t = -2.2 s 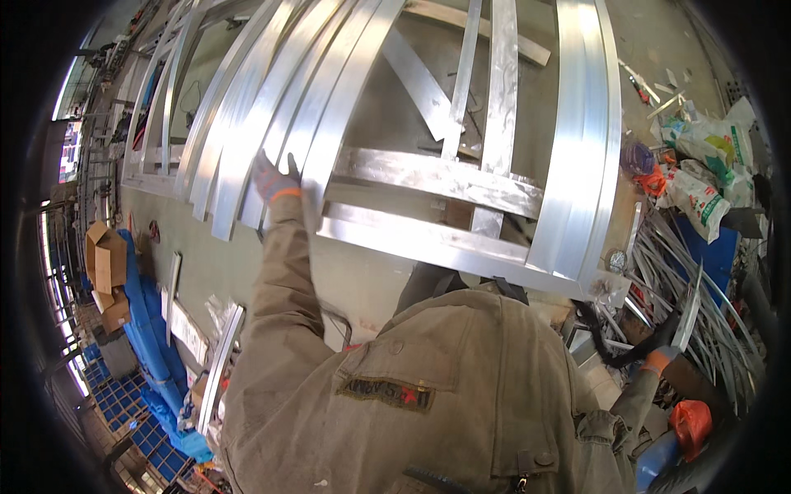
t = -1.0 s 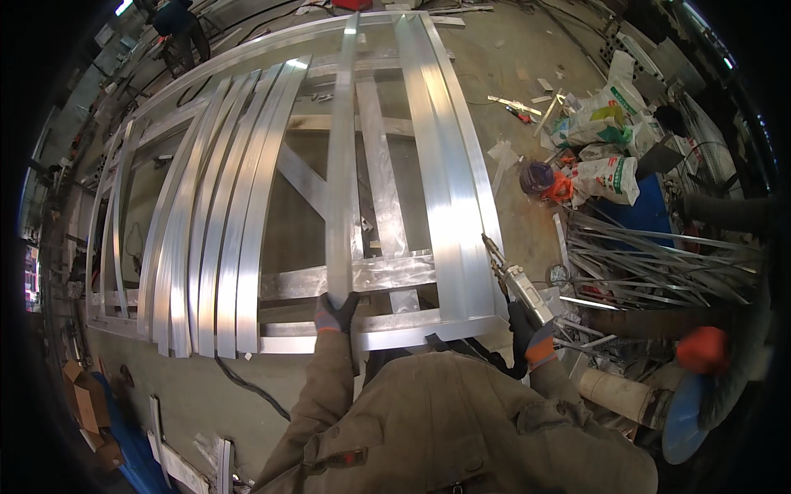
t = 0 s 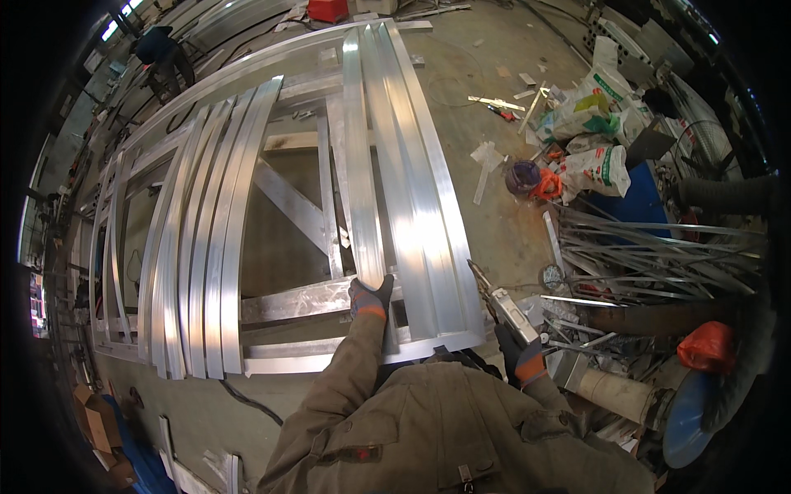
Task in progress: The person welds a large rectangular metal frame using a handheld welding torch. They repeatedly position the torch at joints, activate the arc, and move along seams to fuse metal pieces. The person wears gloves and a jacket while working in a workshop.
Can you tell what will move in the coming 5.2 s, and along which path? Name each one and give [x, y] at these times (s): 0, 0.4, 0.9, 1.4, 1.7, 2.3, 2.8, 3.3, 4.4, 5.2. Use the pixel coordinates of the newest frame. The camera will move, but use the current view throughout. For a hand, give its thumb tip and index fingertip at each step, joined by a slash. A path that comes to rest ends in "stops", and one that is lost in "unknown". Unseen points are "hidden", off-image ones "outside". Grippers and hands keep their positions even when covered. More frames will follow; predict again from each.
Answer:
handheld welding torch: [510, 312] [505, 315] [517, 323] [518, 325] [513, 309] [425, 302] [412, 310] [405, 312] [415, 312] [432, 310]
long aluminum slat: [358, 175] [360, 174] [374, 233] [381, 246] [382, 249] [378, 253] [381, 252] [381, 253] stops
left hand: [390, 277]/[360, 280] [395, 276]/[359, 276] [400, 275]/[360, 271] [404, 279]/[364, 271] [405, 279]/[368, 271] [404, 279]/[373, 273] [405, 277]/[383, 274] [409, 277]/[381, 273] [395, 282]/[381, 273] [400, 280]/[381, 274]
right hand: [497, 332]/[500, 322] [494, 336]/[496, 324] [503, 341]/[505, 331] [504, 345]/[506, 334] [503, 331]/[504, 318] [433, 322]/[429, 309] [422, 327]/[428, 319] [412, 328]/[418, 321] [427, 328]/[424, 322] [452, 323]/[444, 317]

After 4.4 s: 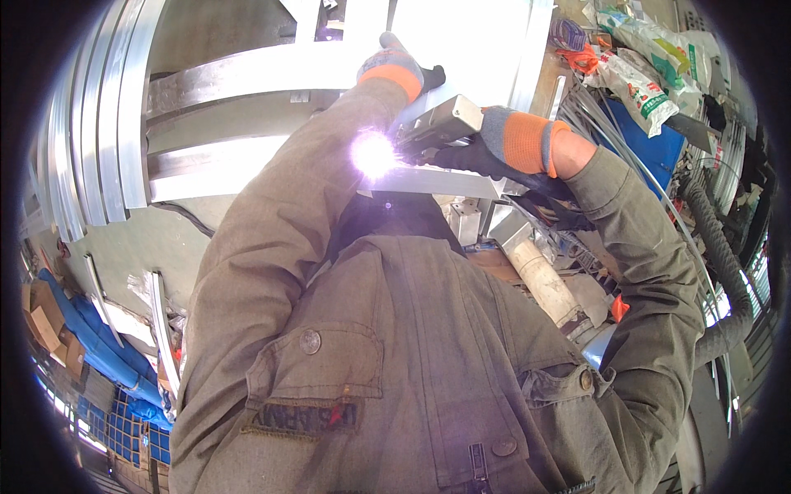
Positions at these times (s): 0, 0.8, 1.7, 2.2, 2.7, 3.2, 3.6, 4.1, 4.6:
handheld welding torch: [438, 128] [449, 129] [462, 133] [470, 135] [480, 139] [518, 144] [516, 165] [472, 188] [435, 179]
long aluminum slat: [413, 27] [413, 29] [416, 28] [418, 29] [420, 29] [417, 30] [414, 29] [435, 37] [435, 37]
long aluminum slat: [131, 96] [131, 96] [131, 96] [131, 96] [131, 96] [131, 96] [131, 96] [132, 32] outside
left hand: [405, 69]/[385, 51] [415, 70]/[385, 51] [405, 67]/[383, 50] [431, 69]/[374, 46] [417, 62]/[379, 49] [436, 71]/[378, 45] [441, 75]/[380, 48] [163, 90]/[133, 95] [204, 101]/[162, 97]
right hand: [451, 160]/[442, 146] [473, 160]/[461, 144] [486, 161]/[479, 145] [490, 165]/[482, 148] [488, 171]/[475, 151] [518, 176]/[506, 149] [514, 197]/[504, 168] [461, 226]/[463, 199] [423, 211]/[425, 180]

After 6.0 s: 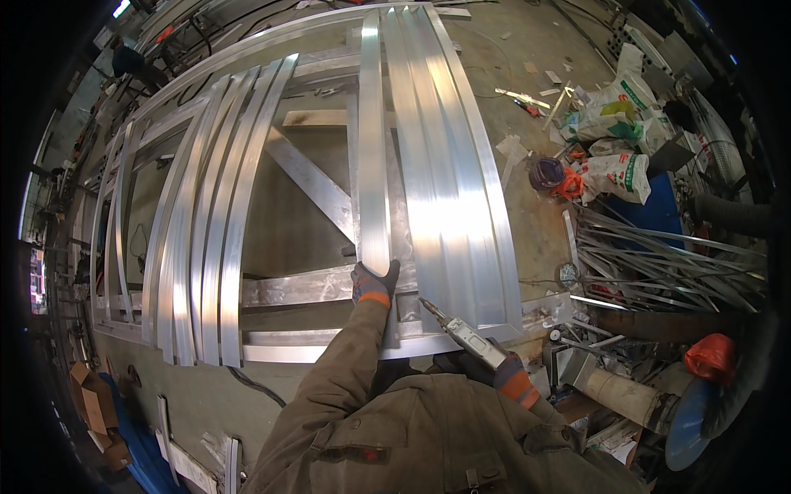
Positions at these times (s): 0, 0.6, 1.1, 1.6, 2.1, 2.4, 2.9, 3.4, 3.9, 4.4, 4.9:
handheld welding torch: [472, 341] [490, 338] [501, 331] [498, 331] [502, 335] [509, 309] [448, 294] [450, 296] [434, 306] stops
long aluminum slat: [372, 167] [388, 208] [396, 232] [398, 236] [404, 239] [402, 240] [393, 238] [390, 239] stops
left hand: [398, 264]/[362, 261] [411, 263]/[373, 254] [411, 260]/[373, 253] [411, 260]/[382, 256] [417, 263]/[376, 257] [419, 265]/[374, 255] [425, 264]/[386, 257] stops
right hand: [465, 352]/[459, 337] [479, 349]/[472, 335] [493, 353]/[491, 337] [493, 351]/[485, 340] [496, 352]/[490, 339] [509, 335]/[502, 317] [458, 315]/[456, 299] [471, 313]/[462, 300] [469, 305]/[461, 303] [462, 309]/[454, 306] [465, 308]/[453, 301]

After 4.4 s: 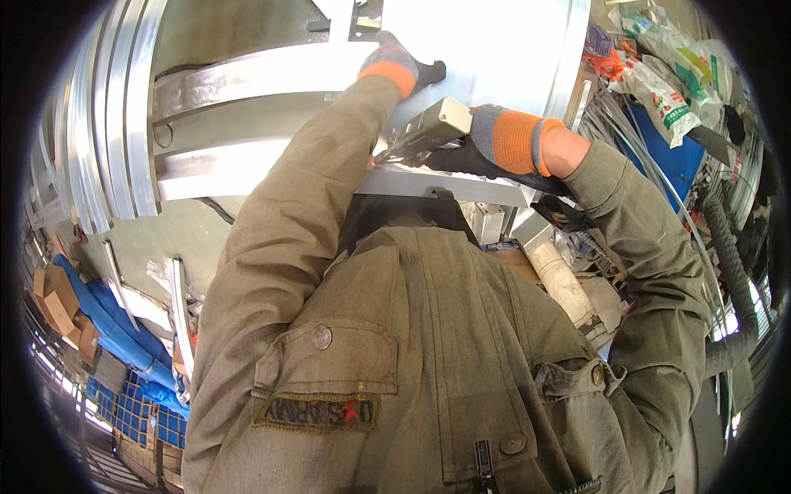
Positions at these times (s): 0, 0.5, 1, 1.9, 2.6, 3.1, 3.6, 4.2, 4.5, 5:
handheld welding torch: [426, 131] [428, 133] [432, 132] [446, 134] [459, 137] [468, 141] [479, 145] [464, 200] [439, 189] [421, 188]
long aluminum slat: [405, 25] [404, 24] [404, 25] [405, 26] [408, 27] [410, 28] [412, 27] [416, 44] stops
long aluminum slat: [138, 96] [138, 96] [138, 96] [138, 96] [138, 96] [138, 96] [138, 96] [91, 98] hidden hidden
left hand: [441, 69]/[375, 43] [442, 70]/[377, 45] [433, 69]/[380, 48] [435, 67]/[376, 39] [437, 68]/[374, 36] [435, 66]/[370, 34] [436, 68]/[371, 34] [161, 112]/[132, 127] [171, 123]/[142, 134] [226, 99]/[197, 96]
right hand: [474, 149]/[463, 139] [479, 149]/[464, 133] [476, 147]/[463, 135] [489, 150]/[477, 136] [471, 170]/[467, 156] [479, 175]/[481, 169] [500, 178]/[494, 152] [456, 235]/[462, 205] [434, 225]/[429, 193] [410, 192]/[411, 159]

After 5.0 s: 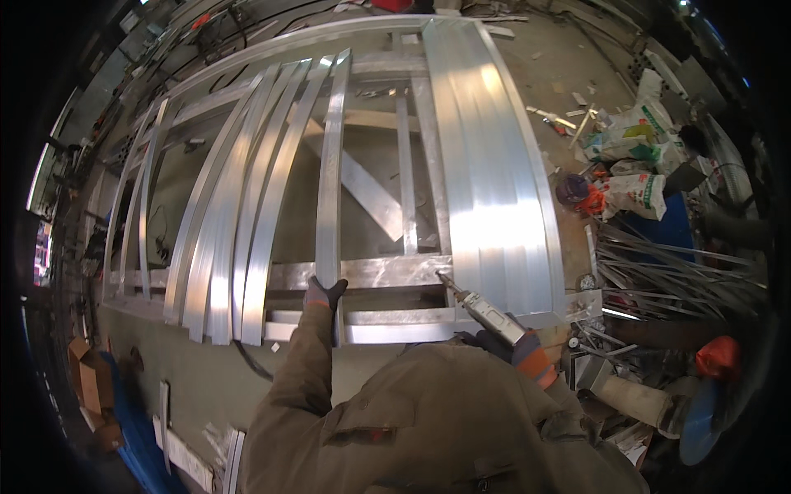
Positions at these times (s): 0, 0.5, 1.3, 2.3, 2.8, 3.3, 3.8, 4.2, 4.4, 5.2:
handheld welding torch: [489, 316] [502, 312] [522, 309] [530, 307] [527, 307] [529, 309] [530, 309] [538, 286] [530, 269] [452, 291]
long aluminum slat: [329, 179] [404, 160] [432, 156] [442, 225] [439, 228] stops
left hand: [346, 284]/[318, 280] [413, 273]/[380, 265] [438, 260]/[404, 250] [446, 263]/[407, 260] [446, 265]/[406, 262] [445, 268]/[408, 264] [448, 267]/[415, 264] [448, 269]/[412, 263] [446, 269]/[412, 263] [431, 269]/[418, 262]
right hand: [483, 319]/[480, 302] [500, 313]/[496, 297] [515, 308]/[512, 293] [523, 325]/[524, 308] [521, 322]/[521, 308] [523, 324]/[523, 311] [523, 325]/[523, 310] [539, 307]/[532, 291] [537, 291]/[527, 275] [464, 303]/[463, 298]

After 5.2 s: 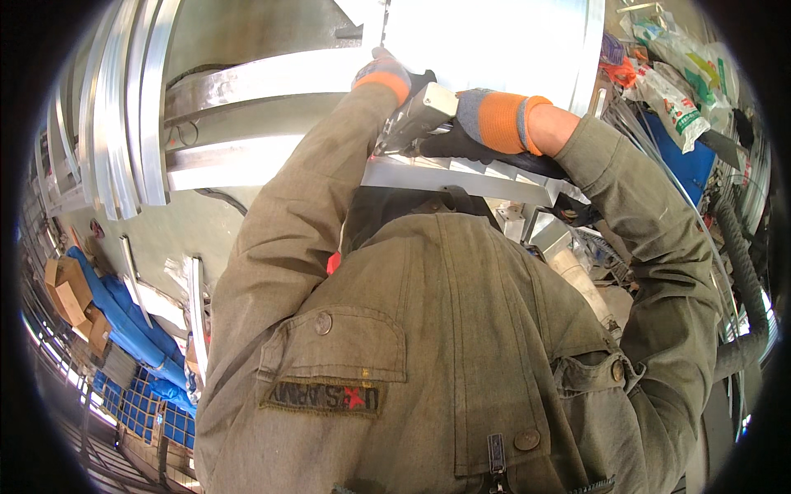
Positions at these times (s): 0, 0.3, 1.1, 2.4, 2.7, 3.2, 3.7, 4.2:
handheld welding torch: [415, 120] [412, 122] [413, 123] [434, 122] [441, 122] [448, 123] [454, 124] [501, 145]
left hand: [394, 73]/[376, 60] [397, 74]/[379, 61] [396, 73]/[374, 59] [399, 74]/[375, 59] [405, 74]/[373, 57] [416, 71]/[378, 56] [422, 73]/[374, 53] [301, 60]/[272, 63]
right hand: [430, 143]/[431, 132] [424, 144]/[425, 132] [436, 151]/[441, 151] [439, 150]/[438, 138] [453, 151]/[450, 138] [460, 149]/[452, 134] [474, 151]/[468, 135] [515, 191]/[508, 146]

